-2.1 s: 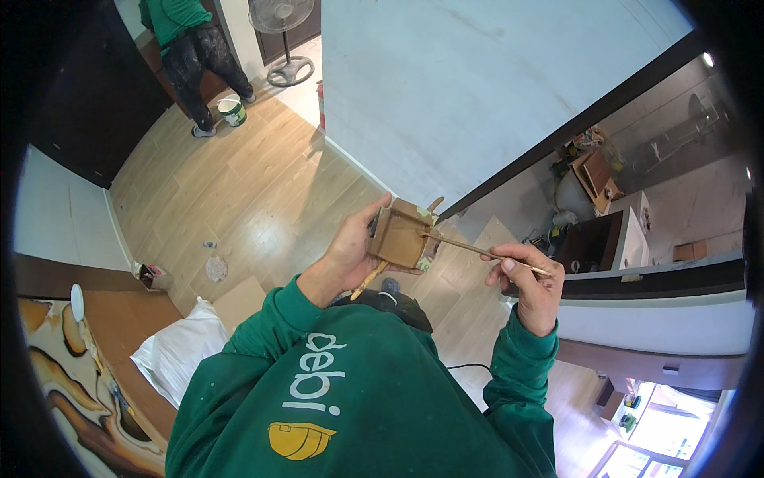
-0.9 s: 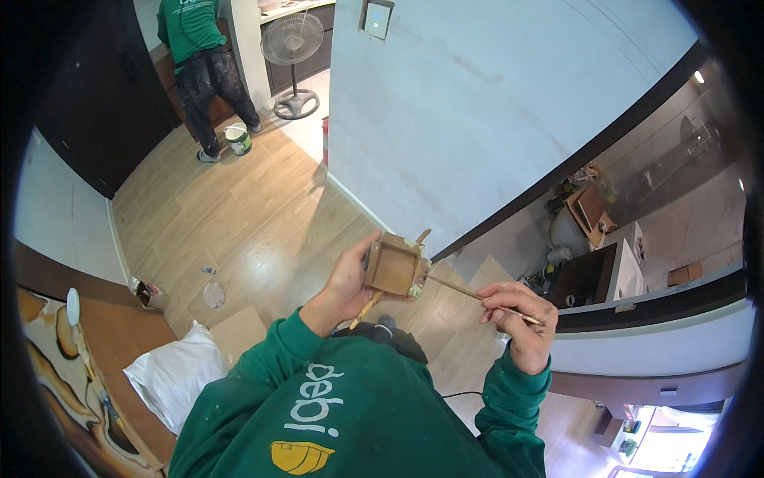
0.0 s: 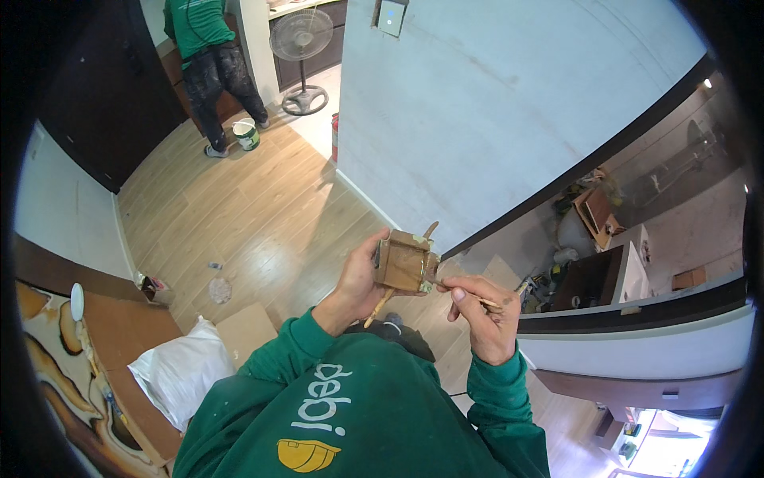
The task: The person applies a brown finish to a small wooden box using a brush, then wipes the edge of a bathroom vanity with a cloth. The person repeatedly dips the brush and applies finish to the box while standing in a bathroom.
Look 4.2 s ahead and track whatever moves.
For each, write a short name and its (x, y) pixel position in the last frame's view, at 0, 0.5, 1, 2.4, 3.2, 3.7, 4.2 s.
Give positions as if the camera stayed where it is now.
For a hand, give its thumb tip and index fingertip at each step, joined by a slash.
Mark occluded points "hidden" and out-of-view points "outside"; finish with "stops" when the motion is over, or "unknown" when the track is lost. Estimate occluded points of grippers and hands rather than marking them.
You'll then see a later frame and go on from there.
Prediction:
small box of brown finish: (405, 264) (407, 266) (407, 266) (396, 266) (402, 264) (419, 272) (443, 281)
thin artist brush: (463, 294) (464, 273) (469, 270) (445, 317) (441, 313) (504, 294) (523, 277)
wooden-handled flat paintbrush: (384, 299) (385, 300) (386, 300) (390, 303) (393, 300) (400, 304) (416, 312)
left hand: (382, 230)/(418, 242) (387, 231)/(419, 243) (387, 233)/(419, 246) (365, 242)/(405, 243) (374, 239)/(413, 241) (400, 235)/(437, 250) (431, 236)/(459, 261)
right hand: (459, 291)/(448, 282) (467, 277)/(455, 271) (488, 279)/(477, 270) (443, 312)/(443, 300) (441, 310)/(439, 296) (532, 292)/(514, 290) (554, 271)/(537, 272)

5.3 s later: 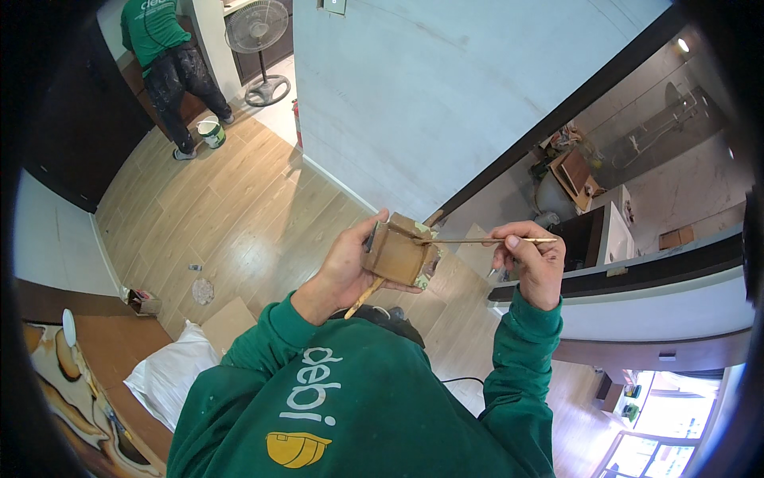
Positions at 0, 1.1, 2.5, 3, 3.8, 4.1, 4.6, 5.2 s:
small box of brown finish: (399, 252) (403, 243) (404, 239) (404, 238) (396, 233) (396, 231) (396, 231) (425, 230)
thin artist brush: (487, 241) (481, 222) (484, 250) (499, 257) (489, 263) (490, 255) (490, 249) (504, 240)
wooden-handled flat paintbrush: (374, 286) (377, 279) (382, 274) (385, 272) (378, 267) (378, 265) (378, 265) (405, 264)
left hand: (382, 209)/(414, 230) (384, 201)/(412, 218) (381, 198)/(415, 215) (384, 201)/(417, 216) (372, 198)/(407, 212) (373, 195)/(407, 209) (374, 196)/(407, 209) (408, 197)/(434, 213)
right hand: (510, 237)/(498, 235) (509, 208)/(498, 212) (504, 259)/(496, 251) (515, 269)/(509, 258) (511, 264)/(498, 259) (510, 255)/(499, 250) (511, 251)/(500, 245) (534, 245)/(520, 239)

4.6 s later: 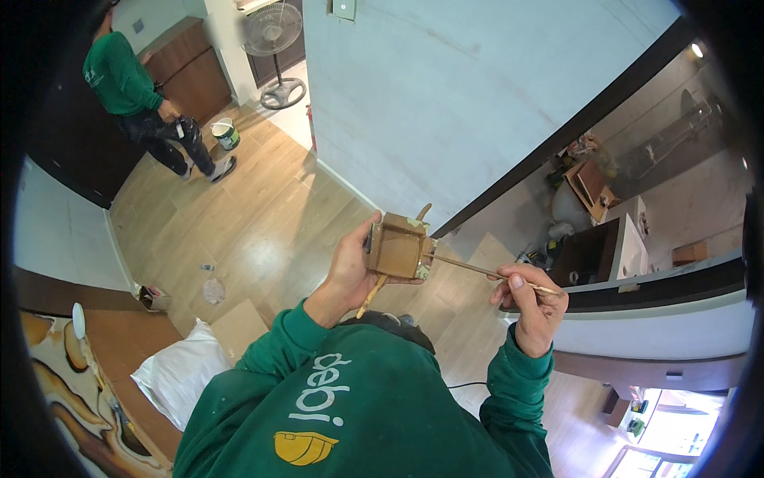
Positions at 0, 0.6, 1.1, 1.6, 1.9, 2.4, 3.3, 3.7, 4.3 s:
small box of brown finish: (399, 250) (430, 248) (453, 248) (452, 246) (433, 231) (433, 205) (462, 209) (489, 208) (522, 214)
thin artist brush: (492, 274) (509, 262) (547, 264) (544, 249) (530, 231) (532, 201) (540, 183) (563, 189) (586, 210)
wooden-handled flat paintbrush: (380, 283) (408, 282) (435, 278) (439, 279) (420, 266) (419, 234) (458, 240) (482, 239) (510, 235)
left hand: (377, 214)/(411, 227) (413, 214)/(440, 230) (436, 220)/(457, 228) (436, 222)/(456, 224) (413, 210)/(434, 211) (417, 180)/(439, 187) (442, 194)/(459, 191) (472, 187)/(485, 191) (511, 182)/(519, 200)
right hand: (513, 277)/(502, 270) (540, 268)/(526, 261) (568, 269)/(557, 261) (562, 255)/(553, 248) (548, 234)/(537, 227) (551, 204)/(540, 197) (558, 181)/(547, 179) (580, 189)/(570, 186) (590, 212)/(584, 207)

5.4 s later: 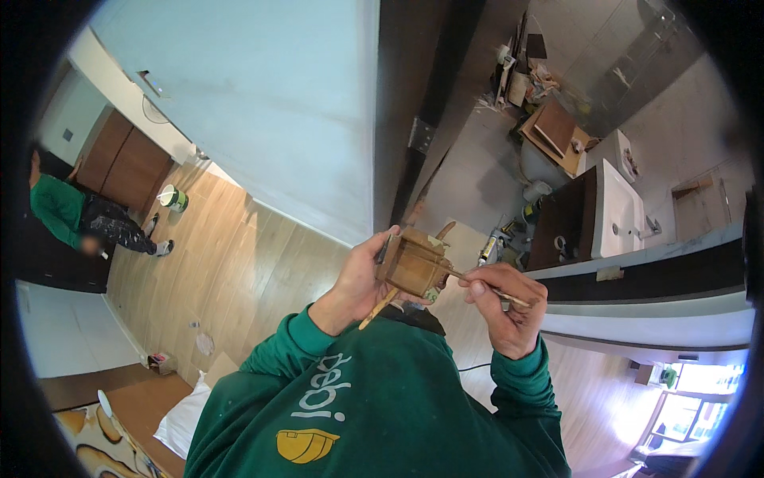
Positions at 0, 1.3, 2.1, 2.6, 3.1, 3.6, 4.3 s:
small box of brown finish: (415, 266) (497, 241) (524, 138) (526, 97) (552, 55) (555, 47) (563, 59)
thin artist brush: (482, 286) (576, 279) (606, 169) (589, 116) (598, 100) (604, 109) (618, 103)
wooden-handled flat paintbrush: (387, 300) (475, 266) (514, 154) (523, 107) (551, 62) (552, 50) (567, 64)
left hand: (388, 227)/(419, 241) (485, 209)/(503, 218) (512, 115)/(533, 131) (517, 81)/(533, 92) (545, 44)/(557, 54) (549, 37)/(558, 46) (561, 51)/(568, 63)
right hand: (477, 285)/(474, 276) (580, 281)/(574, 278) (624, 175)/(615, 171) (602, 120)/(594, 118) (609, 105)/(603, 103) (614, 113)/(609, 111) (623, 105)/(619, 104)

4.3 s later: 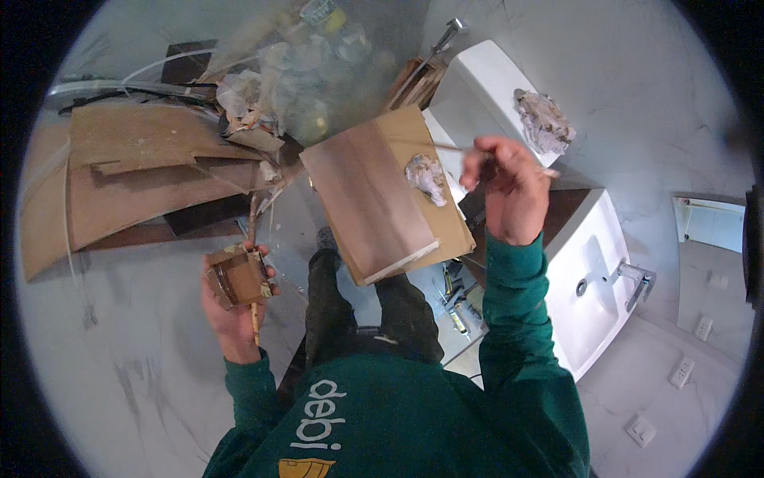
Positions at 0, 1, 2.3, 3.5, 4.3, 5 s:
small box of brown finish: (239, 277) (293, 235) (271, 238) (301, 232) (336, 234) (335, 232)
thin artist brush: (480, 153) (417, 152) (321, 163) (439, 164) (419, 161) (419, 157)
wooden-handled flat paintbrush: (253, 245) (307, 212) (286, 215) (318, 210) (352, 215) (351, 214)
left hand: (205, 258)/(246, 243) (259, 208)/(303, 215) (240, 223)/(279, 220) (267, 207)/(312, 215) (304, 205)/(349, 221) (303, 204)/(347, 220)
right hand: (510, 154)/(482, 143) (420, 148)/(414, 148) (311, 172)/(320, 157) (440, 157)/(434, 157) (415, 157)/(411, 157) (417, 154)/(412, 154)

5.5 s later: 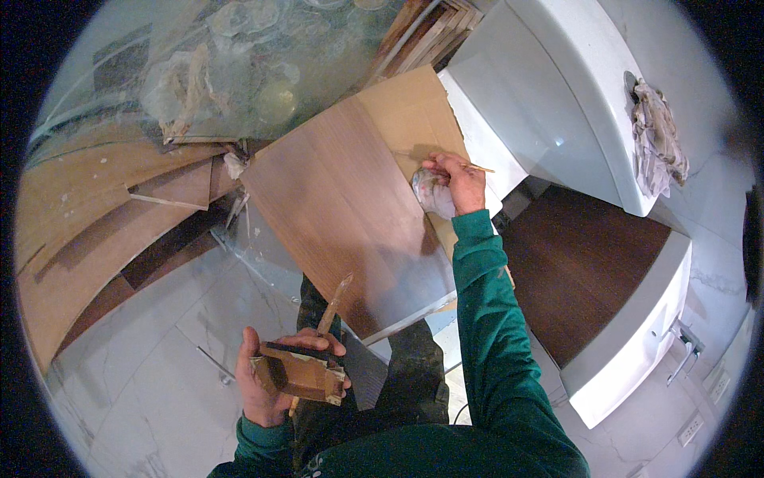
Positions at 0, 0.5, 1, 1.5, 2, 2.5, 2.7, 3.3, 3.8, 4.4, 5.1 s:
small box of brown finish: (300, 373) (302, 372) (302, 370) (300, 369) (299, 368) (297, 369) (297, 368) (297, 366) (296, 363) (294, 362) (290, 361)
thin artist brush: (449, 163) (446, 162) (440, 156) (440, 154) (435, 139) (426, 133) (431, 138) (421, 126) (422, 125) (423, 128) (438, 145)
wooden-handled flat paintbrush: (323, 327) (326, 325) (326, 322) (325, 321) (323, 322) (321, 323) (321, 323) (321, 320) (320, 317) (317, 317) (313, 315)
left hand: (238, 322)/(316, 345) (241, 320)/(320, 343) (241, 318)/(319, 339) (241, 317)/(318, 339) (240, 318)/(316, 340) (238, 318)/(315, 340) (237, 318)/(314, 340) (237, 317)/(314, 335) (236, 314)/(313, 335) stops
right hand: (441, 156)/(433, 154) (440, 157)/(431, 154) (437, 152)/(428, 150) (437, 152)/(430, 150) (431, 132)/(420, 129) (422, 126)/(413, 126) (425, 130)/(415, 128) (414, 117)/(406, 118) (416, 117)/(406, 116) (416, 120)/(407, 121) (436, 133)/(425, 136)

